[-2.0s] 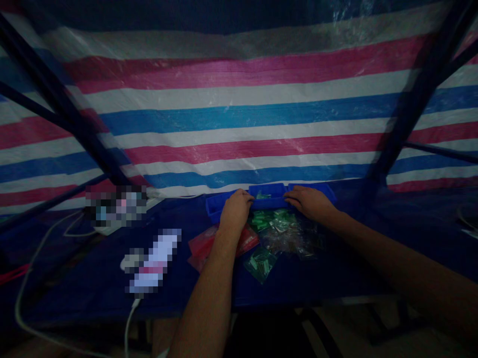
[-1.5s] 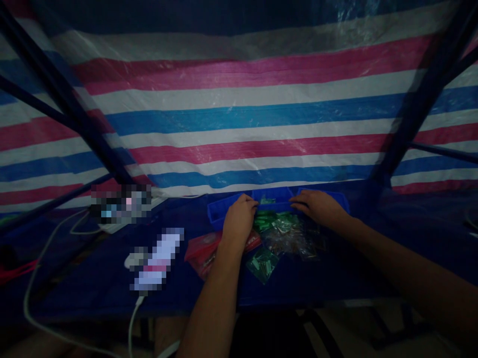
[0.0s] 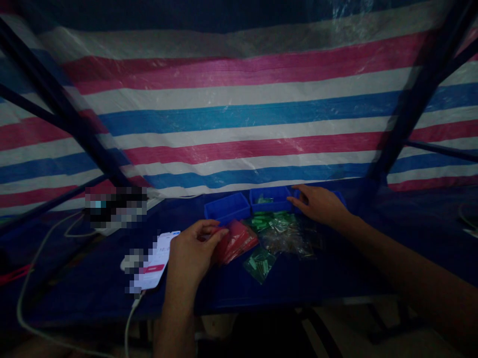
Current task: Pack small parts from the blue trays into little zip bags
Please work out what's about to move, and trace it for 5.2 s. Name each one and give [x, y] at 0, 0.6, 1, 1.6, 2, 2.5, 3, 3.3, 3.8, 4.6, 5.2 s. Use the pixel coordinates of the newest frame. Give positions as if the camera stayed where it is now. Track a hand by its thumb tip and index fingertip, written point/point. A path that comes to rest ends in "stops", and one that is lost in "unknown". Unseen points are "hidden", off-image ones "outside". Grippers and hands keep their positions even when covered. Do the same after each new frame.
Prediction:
red zip bag: [213, 233] [273, 200] [281, 206] [286, 210] [284, 211] [278, 203] [273, 201] [273, 196] [273, 203] [233, 198] [234, 206]
left hand: [225, 231]/[219, 227] [269, 191]/[269, 189] [276, 205]/[271, 184] [269, 202]/[270, 199] [265, 202]/[264, 198] [268, 203]/[263, 194] [266, 201]/[266, 198] [280, 212]/[274, 198] [272, 205]/[274, 206] [226, 196]/[223, 189] [228, 205]/[230, 202]
right hand: [291, 199]/[292, 190] [279, 217]/[270, 194] [285, 202]/[280, 193] [286, 201]/[279, 195] [287, 203]/[283, 187] [285, 202]/[285, 189] [286, 201]/[286, 194] [285, 201]/[288, 196] [286, 201]/[285, 185] [286, 193]/[283, 200] [283, 197]/[280, 203]

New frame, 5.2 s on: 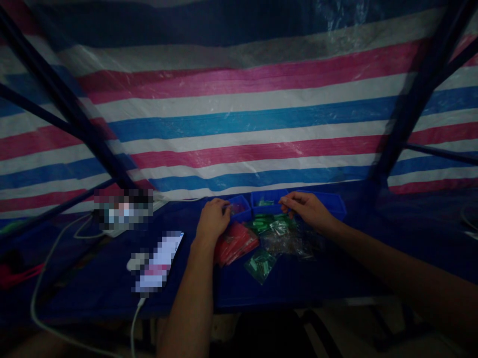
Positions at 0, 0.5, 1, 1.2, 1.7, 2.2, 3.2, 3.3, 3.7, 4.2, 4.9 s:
red zip bag: [235, 208] [231, 211] [225, 216] stops
small clear zip bag: hidden [278, 225] [278, 208] [276, 206] [273, 207] [272, 208] [269, 208] [270, 207] [270, 205] [272, 206] [278, 206]
left hand: [230, 207]/[232, 204] [249, 203]/[253, 201] [280, 218]/[279, 205] [275, 215]/[278, 203] [272, 212]/[271, 197] [270, 215]/[274, 210] [271, 209]/[265, 200] [272, 211]/[268, 200] [275, 214]/[271, 203] [276, 216]/[276, 204] [279, 212]/[282, 200]
right hand: [283, 199]/[280, 205] [277, 232]/[270, 229] [283, 206]/[280, 203] [283, 206]/[281, 201] [279, 213]/[277, 201] [278, 215]/[278, 207] [280, 214]/[275, 209] [280, 211]/[276, 204] [279, 213]/[277, 206] [281, 213]/[279, 206] [284, 210]/[281, 206]

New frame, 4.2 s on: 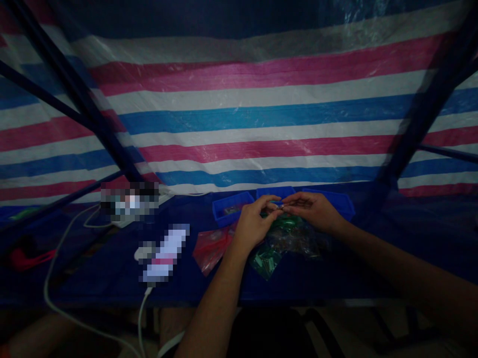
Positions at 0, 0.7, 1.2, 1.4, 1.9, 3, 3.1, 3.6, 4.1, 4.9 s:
green zip bag: [284, 220] [284, 220] [284, 220] [284, 220] [284, 220] [275, 217] [275, 216] [274, 208] [279, 205] [286, 202]
left hand: [282, 212]/[283, 201] [285, 209]/[288, 198] [274, 204]/[274, 200] [275, 207]/[274, 192] [277, 209]/[274, 188] [262, 201]/[267, 193] [263, 201]/[268, 194] [278, 212]/[277, 200] [277, 210]/[275, 195] [284, 213]/[283, 198]
right hand: [288, 211]/[285, 203] [291, 207]/[288, 203] [287, 212]/[281, 206] [290, 206]/[285, 201] [287, 212]/[280, 205] [281, 226]/[272, 221] [282, 225]/[272, 220] [286, 210]/[282, 207] [285, 210]/[283, 200] [285, 205]/[292, 199]

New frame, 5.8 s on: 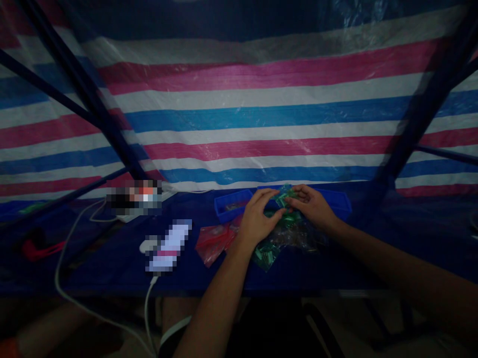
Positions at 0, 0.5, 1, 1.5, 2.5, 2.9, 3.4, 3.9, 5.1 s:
green zip bag: [284, 197] [279, 199] [280, 200] [286, 206] [285, 206] [283, 200] [299, 183] [307, 180] [284, 176]
left hand: [284, 209]/[283, 193] [274, 202]/[280, 196] [281, 207]/[279, 192] [283, 212]/[288, 204] [282, 214]/[290, 205] [280, 206]/[281, 195] [275, 205]/[278, 200] [266, 204]/[269, 199] [265, 190]/[268, 184]
right hand: [287, 201]/[290, 195] [287, 200]/[289, 192] [286, 203]/[286, 196] [289, 198]/[289, 197] [289, 199]/[288, 196] [288, 205]/[287, 204] [303, 184]/[301, 177] [308, 183]/[303, 177] [291, 201]/[282, 183]

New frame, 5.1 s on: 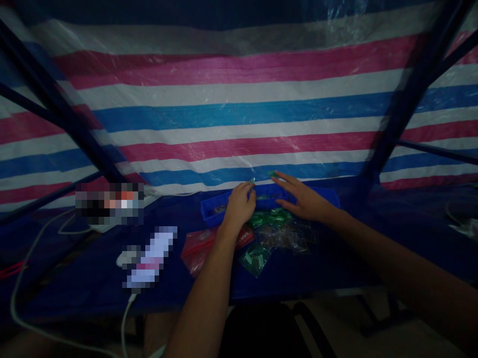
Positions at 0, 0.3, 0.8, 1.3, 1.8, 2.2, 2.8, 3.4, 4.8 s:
blue plastic tray with green parts: [268, 196] [268, 196] [268, 196] [268, 196] [268, 196] [268, 196] [266, 181] [265, 195] [262, 192]
green zip bag: [273, 176] [263, 197] [263, 197] [263, 197] [263, 197] [263, 197] [260, 183] [262, 196] [262, 192]
left hand: [253, 191]/[257, 185] [258, 198]/[261, 192] [264, 202]/[264, 204] [263, 202]/[264, 204] [264, 201]/[263, 202] [261, 205]/[262, 200] [257, 197]/[260, 194] [260, 202]/[263, 200] [256, 197]/[261, 197]
right hand: [280, 201]/[271, 183] [278, 198]/[276, 190] [267, 209]/[271, 201] [267, 208]/[276, 203] [272, 194]/[277, 190] [290, 189]/[292, 191] [281, 195]/[282, 175] [281, 200]/[277, 198] [282, 197]/[278, 197]

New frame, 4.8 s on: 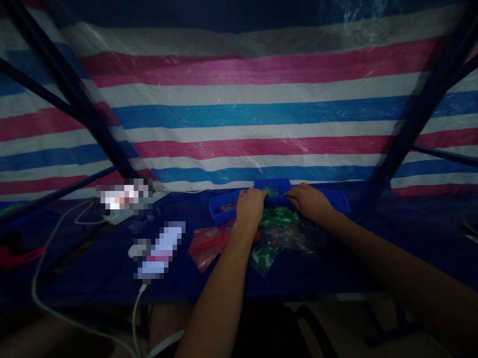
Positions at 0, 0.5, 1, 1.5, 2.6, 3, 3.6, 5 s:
red zip bag: [208, 243] [208, 243] [213, 241] [217, 239] [270, 201] [273, 201] [278, 202] [272, 196]
left hand: [263, 197]/[267, 197] [264, 203]/[269, 202] [238, 217]/[235, 207] [214, 243]/[216, 238] [265, 201]/[259, 184] [265, 203]/[256, 181] [266, 201]/[261, 187] [266, 202]/[268, 200]
right hand: [289, 198]/[285, 198] [294, 208]/[286, 189] [297, 203]/[288, 187] [292, 197]/[286, 187] [278, 204]/[277, 191] [279, 207]/[280, 193] [283, 201]/[286, 198] [287, 202]/[291, 186]

